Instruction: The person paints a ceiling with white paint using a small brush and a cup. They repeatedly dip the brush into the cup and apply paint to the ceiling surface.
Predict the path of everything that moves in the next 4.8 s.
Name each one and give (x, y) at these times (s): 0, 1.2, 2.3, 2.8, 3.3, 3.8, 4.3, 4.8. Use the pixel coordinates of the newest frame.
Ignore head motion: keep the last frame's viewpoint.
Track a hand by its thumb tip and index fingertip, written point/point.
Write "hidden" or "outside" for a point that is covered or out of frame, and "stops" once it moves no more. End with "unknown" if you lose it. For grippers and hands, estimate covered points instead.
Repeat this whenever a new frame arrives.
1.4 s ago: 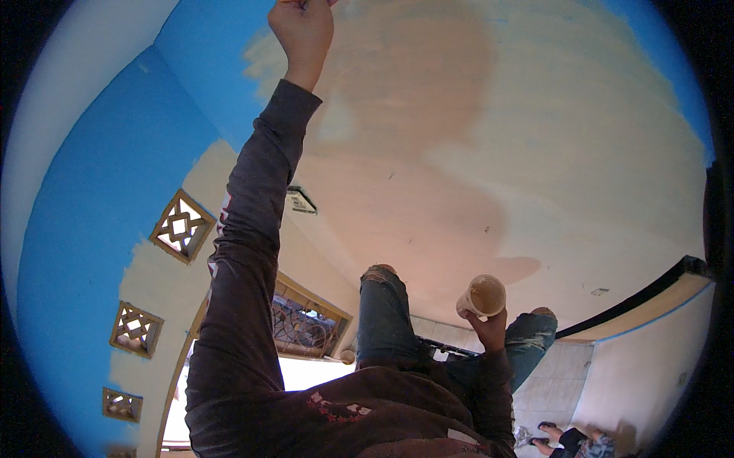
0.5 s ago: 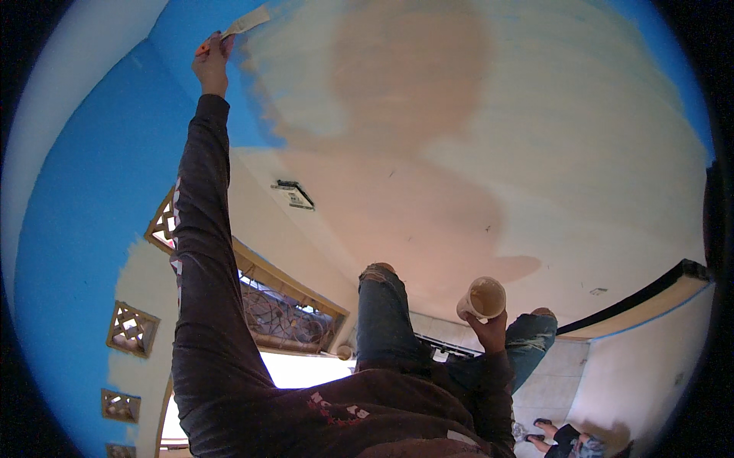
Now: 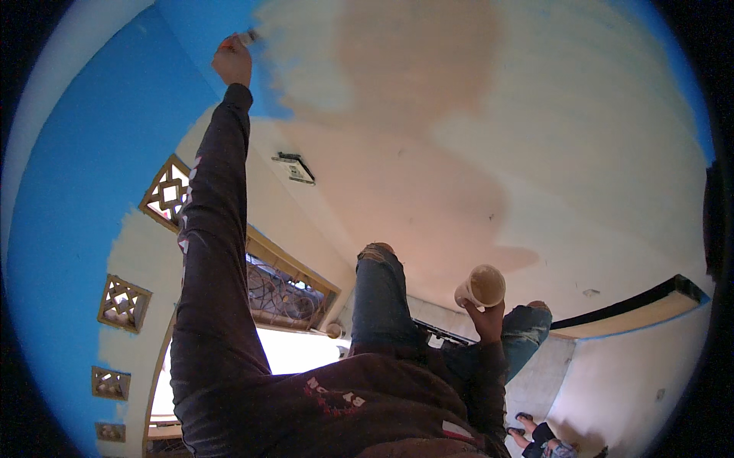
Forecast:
paintbrush with orange handle: (244, 39) (404, 25) (285, 60) (431, 100) (358, 93) (282, 126) (363, 117) (335, 85)
left hand: (237, 35)/(237, 39) (414, 21)/(418, 11) (285, 63)/(284, 61) (440, 101)/(434, 86) (347, 97)/(352, 90) (272, 136)/(276, 132) (344, 127)/(351, 118) (324, 88)/(329, 82)

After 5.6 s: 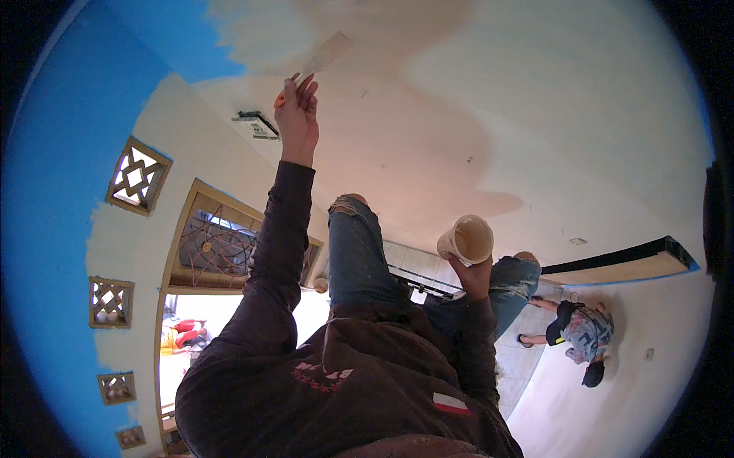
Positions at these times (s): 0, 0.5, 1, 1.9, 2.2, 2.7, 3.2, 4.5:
paintbrush with orange handle: (311, 69) (313, 53) (283, 67) (269, 66) (319, 66) (307, 55) (243, 69) (328, 64)
left hand: (287, 83)/(298, 76) (290, 65)/(295, 57) (271, 81)/(273, 71) (258, 81)/(259, 74) (309, 73)/(314, 65) (291, 64)/(295, 59) (234, 79)/(235, 73) (315, 72)/(319, 64)

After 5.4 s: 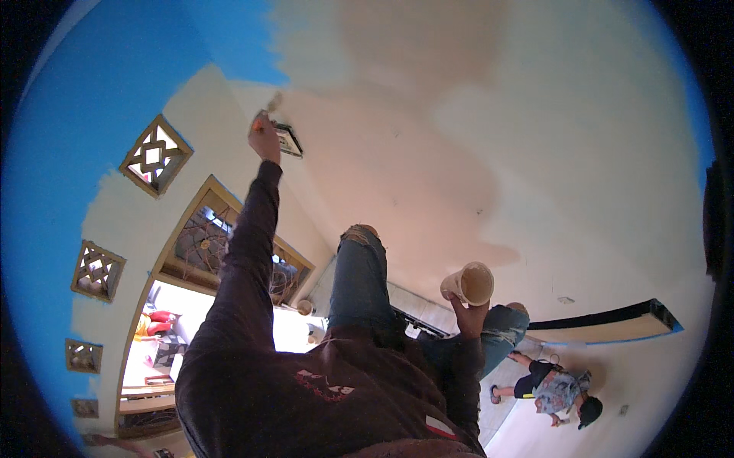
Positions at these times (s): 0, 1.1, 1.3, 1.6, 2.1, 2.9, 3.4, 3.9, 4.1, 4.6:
paintbrush with orange handle: (271, 108) (396, 219) (395, 218) (395, 217) (395, 218) (265, 70) (306, 46) (320, 42) (314, 37) (283, 37)
plastic paint cup: (470, 284) (458, 292) stops
left hand: (264, 114)/(267, 113) (385, 215)/(388, 217) (382, 215)/(387, 215) (376, 218)/(384, 215) (376, 228)/(384, 220) (262, 86)/(261, 79) (302, 67)/(299, 47) (301, 54)/(305, 43) (296, 48)/(297, 41) (264, 45)/(265, 39)
right hand: (449, 294)/(473, 275) (439, 304)/(462, 280) (436, 304)/(461, 280) unknown

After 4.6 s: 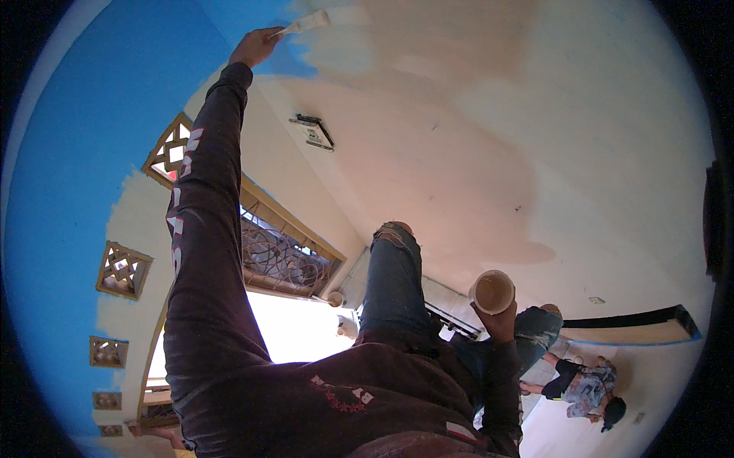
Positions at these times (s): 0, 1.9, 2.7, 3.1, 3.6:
paintbrush with orange handle: (298, 26) (355, 68) (470, 251) (495, 276) (498, 276)
left hand: (279, 36)/(280, 30) (337, 88)/(333, 91) (462, 253)/(456, 245) (492, 278)/(483, 268) (498, 282)/(485, 275)
right hand: (474, 303)/(497, 281) (474, 301)/(502, 277) (480, 293)/(508, 270) (481, 292)/(507, 270) (476, 296)/(502, 271)

